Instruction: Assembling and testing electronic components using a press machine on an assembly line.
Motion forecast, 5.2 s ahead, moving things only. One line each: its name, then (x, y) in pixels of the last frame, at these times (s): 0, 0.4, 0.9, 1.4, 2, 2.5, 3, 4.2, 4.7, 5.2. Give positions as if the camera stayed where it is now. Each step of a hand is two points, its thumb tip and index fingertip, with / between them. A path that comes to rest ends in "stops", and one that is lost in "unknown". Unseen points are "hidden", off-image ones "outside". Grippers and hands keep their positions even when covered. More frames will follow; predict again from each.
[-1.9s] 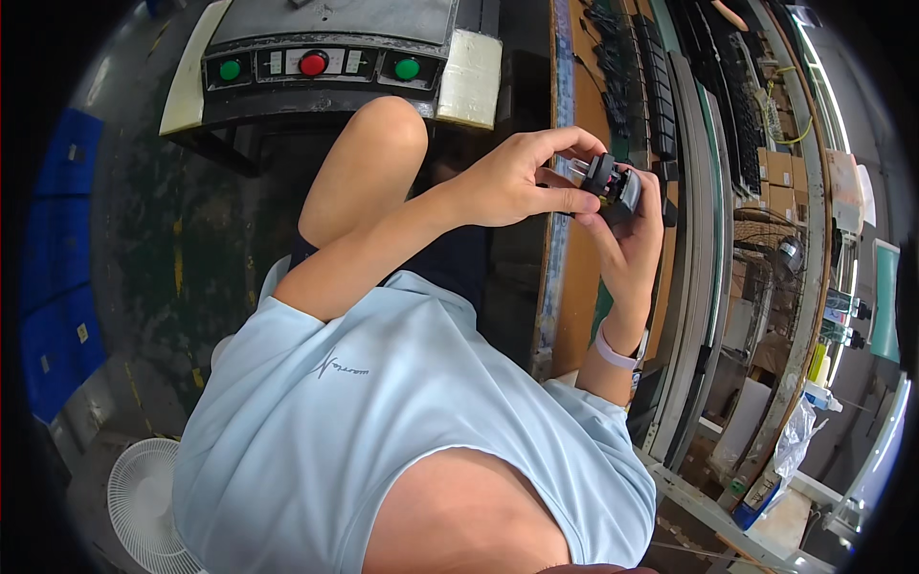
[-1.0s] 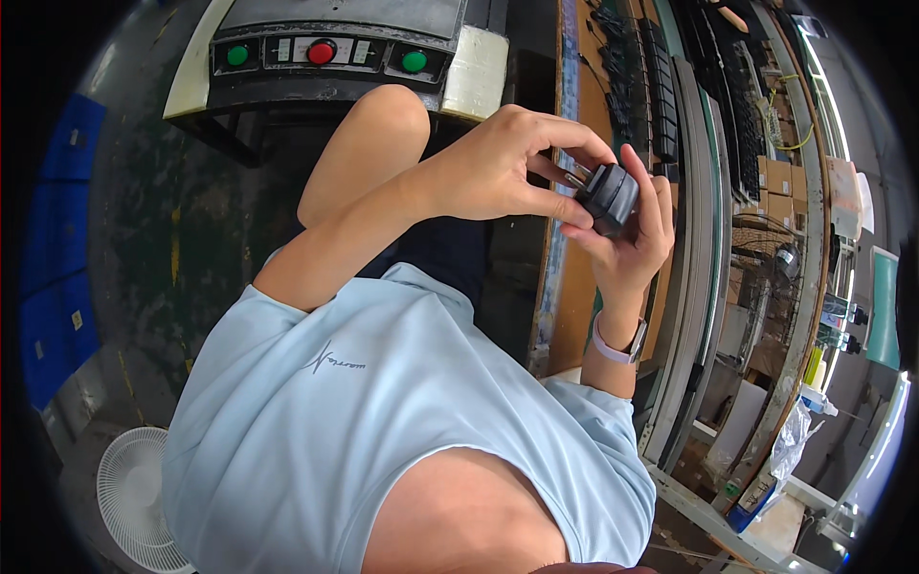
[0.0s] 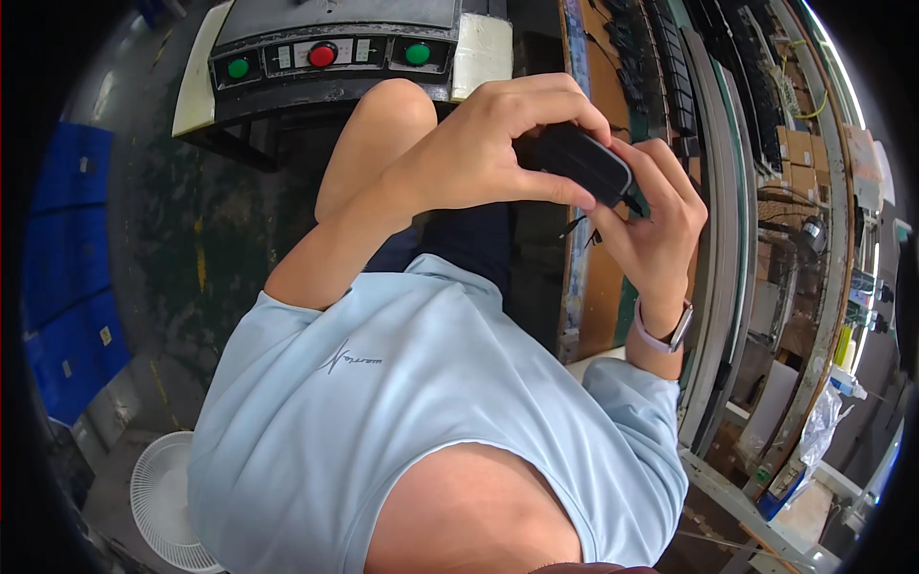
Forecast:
black power adapter with cord: (583, 164) (569, 166) (555, 127) (488, 76) outside outside hidden outside (218, 115) (228, 68)
black power adapter with cord: hidden hidden hidden hidden hidden hidden (694, 186) outside outside outside
left hand: (574, 195)/(602, 136) (576, 213)/(589, 152) (565, 171)/(560, 105) (531, 93)/(502, 60) (406, 109)/(399, 90) (260, 66)/(257, 79) (286, 153)/(281, 179) outside (217, 119)/(219, 97) (271, 70)/(256, 51)
right hand: (590, 195)/(610, 136) (580, 204)/(608, 158) (546, 165)/(583, 116) (482, 120)/(486, 86) outside (424, 43)/outside (681, 185)/(714, 195) outside outside (421, 70)/(403, 3)

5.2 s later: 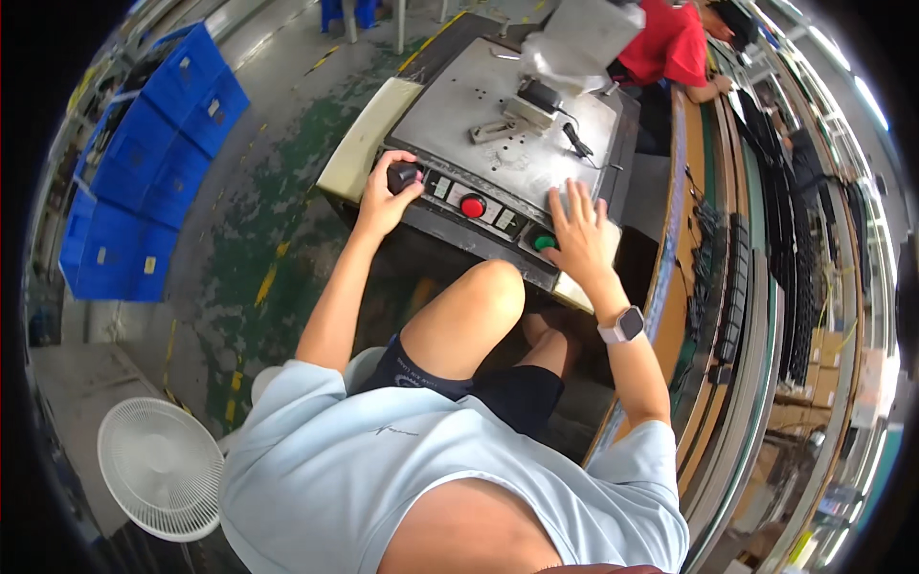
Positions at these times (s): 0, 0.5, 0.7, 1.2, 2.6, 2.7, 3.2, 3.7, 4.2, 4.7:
black power adapter with cord: (404, 177) (780, 312) (750, 456) (729, 494) hidden hidden hidden hidden hidden hidden
black power adapter with cord: (540, 96) (540, 96) (540, 96) (540, 96) (493, 168) (560, 165) (760, 443) (738, 467) hidden hidden
black power adapter with cord: hidden (728, 373) (728, 373) (753, 367) (550, 99) (550, 99) (550, 99) (550, 99) (533, 81) (391, 206)
black power adapter with cord: hidden hidden hidden hidden hidden hidden (724, 354) (736, 312) (750, 238) (534, 88)
left hand: (427, 188)/(421, 161) (468, 232)/(488, 223) (430, 251)/(446, 247) (508, 103)/(503, 87) (512, 184)/(517, 144) (567, 175)/(575, 130) (399, 227)/(431, 237) (471, 127)/(477, 124) (516, 82)/(522, 49) (396, 201)/(392, 178)
right hand: (540, 248)/(550, 183) (765, 315)/(779, 308) (755, 438)/(760, 448) (740, 362)/(766, 358) (502, 226)/(532, 153) (519, 204)/(524, 178) (754, 442)/(760, 448) (729, 360)/(739, 374) (742, 247)/(755, 226) (529, 108)/(533, 76)

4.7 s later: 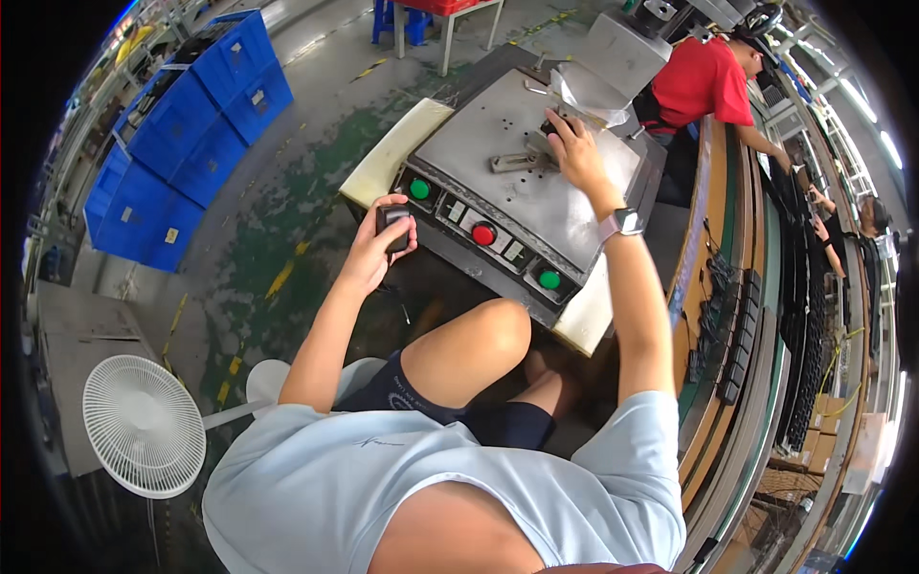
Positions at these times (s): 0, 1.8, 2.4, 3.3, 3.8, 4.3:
black power adapter with cord: (393, 227) (721, 526) hidden hidden hidden hidden
black power adapter with cord: (554, 126) (558, 129) (395, 235) (731, 280) (739, 492) (739, 492)
black power adapter with cord: (728, 393) (808, 332) (550, 126) hidden hidden (555, 131)
black power adapter with cord: hidden hidden (735, 368) (735, 368) (735, 368) (810, 368)
left hand: (404, 223)/(405, 201) (536, 128)/(542, 98) (398, 210)/(411, 189) (505, 234)/(525, 206) (433, 271)/(443, 261) (533, 129)/(533, 107)
right hand: (548, 146)/(554, 115) (782, 332)/(806, 315) (555, 143)/(559, 114) (708, 291)/(719, 276) (745, 382)/(752, 398) (791, 359)/(821, 349)

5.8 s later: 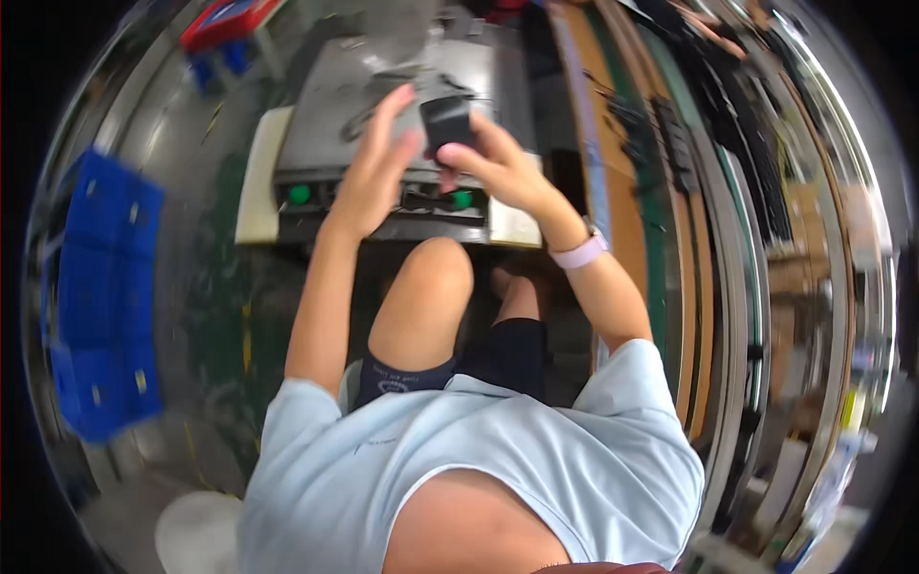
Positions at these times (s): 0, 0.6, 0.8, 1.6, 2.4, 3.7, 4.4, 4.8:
black power adapter with cord: (448, 126) (754, 309) (754, 309) hidden hidden hidden hidden hidden
black power adapter with cord: hidden hidden (406, 68) (306, 135) (397, 141) (754, 322) hidden hidden
black power adapter with cord: (686, 182) (686, 182) (687, 175) (445, 62) (396, 69) (403, 66) (300, 177) (301, 216)
black power adapter with cord: hidden (679, 163) (679, 163) (679, 163) (679, 163) (750, 113) (400, 65) (395, 65)
left hand: (417, 144)/(414, 102) (382, 246)/(391, 237) (395, 176)/(402, 167) (290, 141)/(307, 109) (405, 149)/(393, 115) (391, 79)/(387, 46) (288, 177)/(291, 147) (318, 212)/(303, 198)
right hand: (457, 163)/(454, 132) (705, 194)/(725, 205) (675, 184)/(698, 187) (445, 77)/(447, 49) (422, 193)/(415, 151) (726, 120)/(748, 94) (412, 75)/(402, 49) (401, 76)/(386, 52)

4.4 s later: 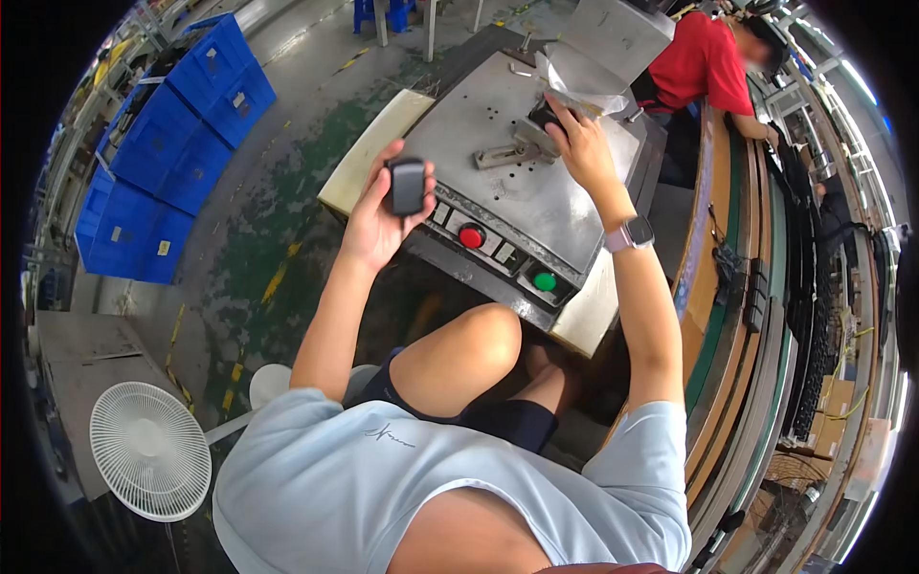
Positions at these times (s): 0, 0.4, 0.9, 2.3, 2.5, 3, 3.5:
black power adapter with cord: (406, 187) (387, 216) (395, 201) (751, 494) stops
bunch of black power adapters: (755, 294) (755, 294) (755, 294) (746, 277) (740, 319) (734, 386) (734, 386)
left hand: (394, 175)/(409, 143) (405, 216)/(397, 195) (428, 209)/(421, 184) (520, 352)/(526, 336) (520, 351)/(526, 336) (531, 354)/(533, 344) (523, 349)/(525, 341)
right hand: (553, 130)/(555, 99) (542, 125)/(539, 94) (555, 286)/(561, 216) (735, 251)/(751, 255) (734, 279)/(747, 286) (726, 242)/(730, 244) (723, 243)/(727, 238)

